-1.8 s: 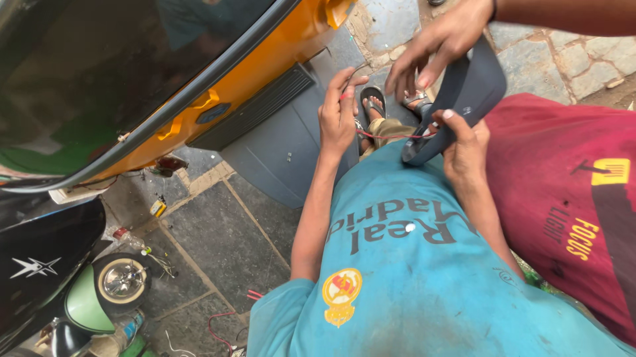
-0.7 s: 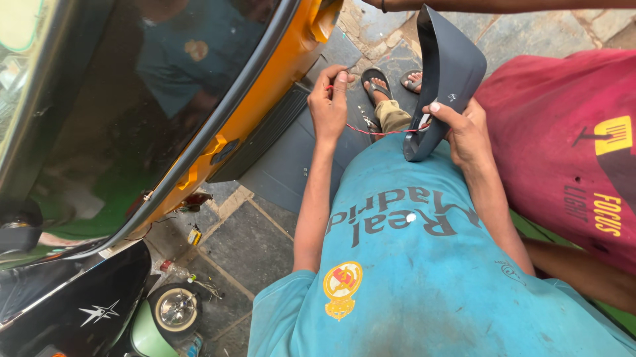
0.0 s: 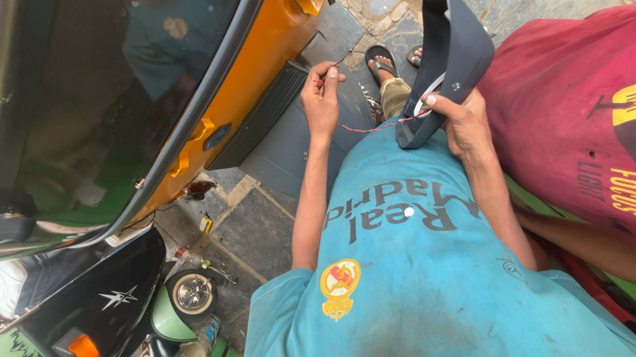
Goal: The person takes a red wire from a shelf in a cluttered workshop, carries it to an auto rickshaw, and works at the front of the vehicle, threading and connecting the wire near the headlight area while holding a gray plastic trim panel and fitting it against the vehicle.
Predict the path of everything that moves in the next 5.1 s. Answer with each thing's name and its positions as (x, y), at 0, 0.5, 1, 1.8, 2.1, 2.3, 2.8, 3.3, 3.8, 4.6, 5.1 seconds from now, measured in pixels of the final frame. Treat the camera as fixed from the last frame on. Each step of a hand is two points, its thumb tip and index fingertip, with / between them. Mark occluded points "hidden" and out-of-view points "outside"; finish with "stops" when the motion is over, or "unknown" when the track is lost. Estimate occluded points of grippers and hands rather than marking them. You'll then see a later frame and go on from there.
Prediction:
gray plastic headlight trim panel: (447, 67) (453, 70) (446, 65) (462, 40) (479, 7) outside outside outside outside outside outside
red and black twisted wire: (368, 130) (366, 129) (367, 111) (382, 68) (384, 61) (383, 58) (379, 63) (397, 13) (405, 9) outside outside
left hand: (333, 70)/(336, 65) (334, 70)/(337, 66) (334, 45)/(330, 43) outside outside outside outside/(323, 11) (323, 5)/(319, 5) (327, 4)/outside outside outside
right hand: (429, 98)/(432, 71) (444, 93)/(444, 83) (439, 92)/(440, 82) (452, 78)/(461, 55) (475, 50)/(482, 33) (486, 36)/(489, 22) (459, 19)/outside outside outside outside outside

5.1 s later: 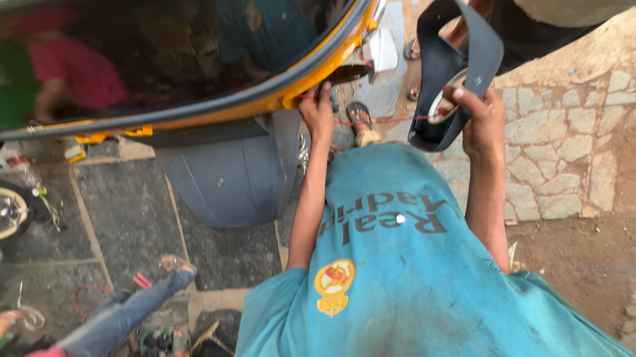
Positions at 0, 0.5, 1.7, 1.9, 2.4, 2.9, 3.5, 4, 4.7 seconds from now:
gray plastic headlight trim panel: (457, 71) (462, 73) (458, 72) (460, 71) (453, 72) (449, 76) (407, 104) (349, 147) (389, 103)
red and black twisted wire: (373, 121) (376, 125) (380, 124) (380, 125) (377, 124) (374, 129) (342, 143) (311, 164) (307, 133)
left hand: (328, 74)/(324, 66) (328, 84)/(325, 77) (328, 81)/(322, 81) (330, 84)/(324, 80) (329, 85)/(327, 83) (333, 84)/(329, 76) (339, 82)/(335, 79) (346, 74)/(344, 69) (308, 136)/(284, 123)
right hand: (458, 86)/(456, 76) (466, 81)/(461, 71) (462, 84)/(460, 78) (464, 84)/(460, 78) (457, 86)/(454, 78) (449, 87)/(447, 78) (403, 127)/(396, 119) (369, 207)/(350, 191) (371, 149)/(363, 136)

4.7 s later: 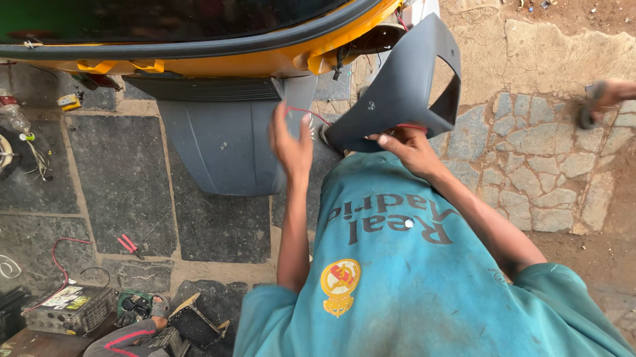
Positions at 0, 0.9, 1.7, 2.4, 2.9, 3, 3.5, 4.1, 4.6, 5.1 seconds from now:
gray plastic headlight trim panel: (402, 91) (322, 134) (263, 207) (254, 202) (290, 199) (289, 205) (287, 220) (280, 192) (276, 183) (293, 171)
red and black twisted wire: (310, 113) (252, 178) (218, 206) (194, 202) (257, 187) (255, 187) (270, 213) (264, 170) (258, 152) (270, 143)
left hand: (311, 117)/(287, 100) (306, 131)/(279, 110) (330, 69)/(328, 56) (413, 107)/(415, 110) (339, 34)/(374, 34) (321, 46)/(354, 42) (300, 58)/(280, 40) (326, 47)/(333, 36) (340, 53)/(349, 18) (325, 30)/(321, 22)
right hand: (377, 139)/(369, 124) (385, 211)/(357, 186) (303, 224)/(298, 205) (260, 174)/(176, 163) (253, 191)/(254, 182) (255, 178)/(257, 174) (310, 81)/(301, 78) (353, 42)/(358, 17) (348, 37)/(345, 27) outside

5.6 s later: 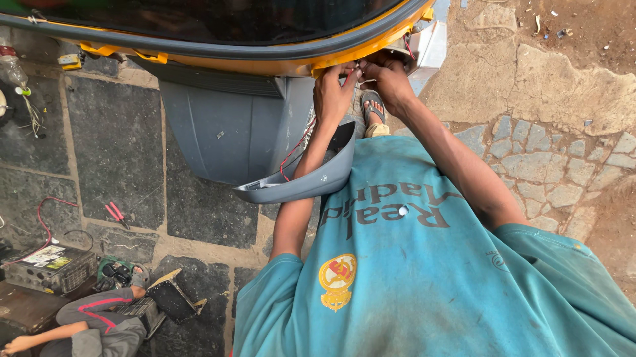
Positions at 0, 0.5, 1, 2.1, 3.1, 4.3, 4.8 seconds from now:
red and black twisted wire: (294, 154) (296, 160) (292, 149) (285, 153) (285, 149) (284, 144) (286, 150)
left hand: (360, 66)/(353, 58) (356, 73)/(352, 66) (354, 77)/(352, 75) (352, 75)/(349, 69) (353, 74)/(350, 72) (349, 75)/(346, 73) (345, 74)/(341, 71)
right hand: (345, 43)/(338, 38) (345, 45)/(340, 45) (336, 45)/(329, 39) (339, 39)/(329, 44) (344, 37)/(341, 32) (337, 39)/(332, 46) (336, 40)/(328, 54)

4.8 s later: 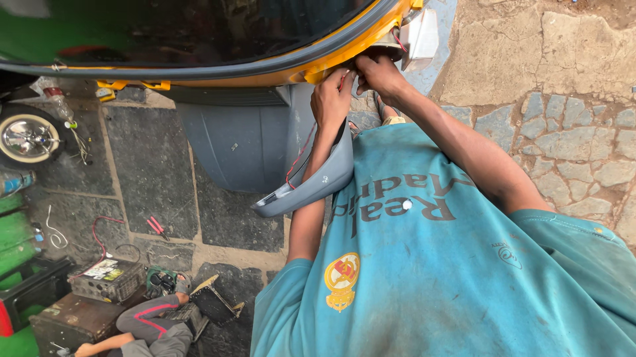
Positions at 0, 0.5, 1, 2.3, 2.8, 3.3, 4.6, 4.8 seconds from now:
right hand: (338, 41)/(331, 55) (341, 40)/(334, 46) (330, 46)/(325, 53) (331, 35)/(325, 43) (345, 26)/(335, 37) (343, 38)/(329, 40) (330, 38)/(326, 37) (336, 41)/(337, 43)

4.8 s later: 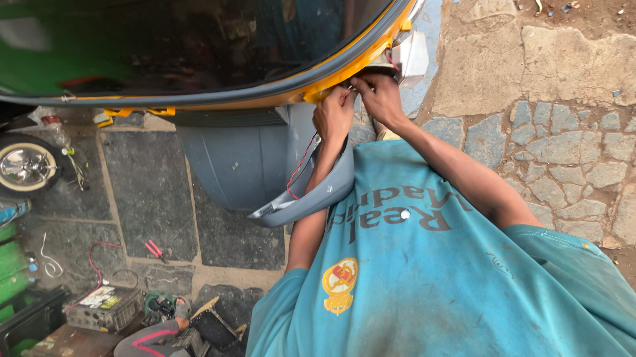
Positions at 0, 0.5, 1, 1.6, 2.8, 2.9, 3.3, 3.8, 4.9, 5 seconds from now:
left hand: (352, 90)/(348, 90) (353, 87)/(348, 90) (352, 85)/(349, 85) (351, 88)/(348, 87) (350, 91)/(346, 83) (350, 91)/(345, 84) (351, 92)/(346, 87) (347, 93)/(344, 93) (343, 81)/(345, 81) (342, 81)/(344, 83)
right hand: (338, 65)/(339, 66) (333, 79)/(345, 82) (337, 85)/(340, 83) (338, 92)/(350, 89) (347, 74)/(340, 82) (345, 75)/(342, 78) (346, 86)/(341, 78) (342, 94)/(339, 85) (345, 93)/(346, 95) (346, 98)/(349, 98)

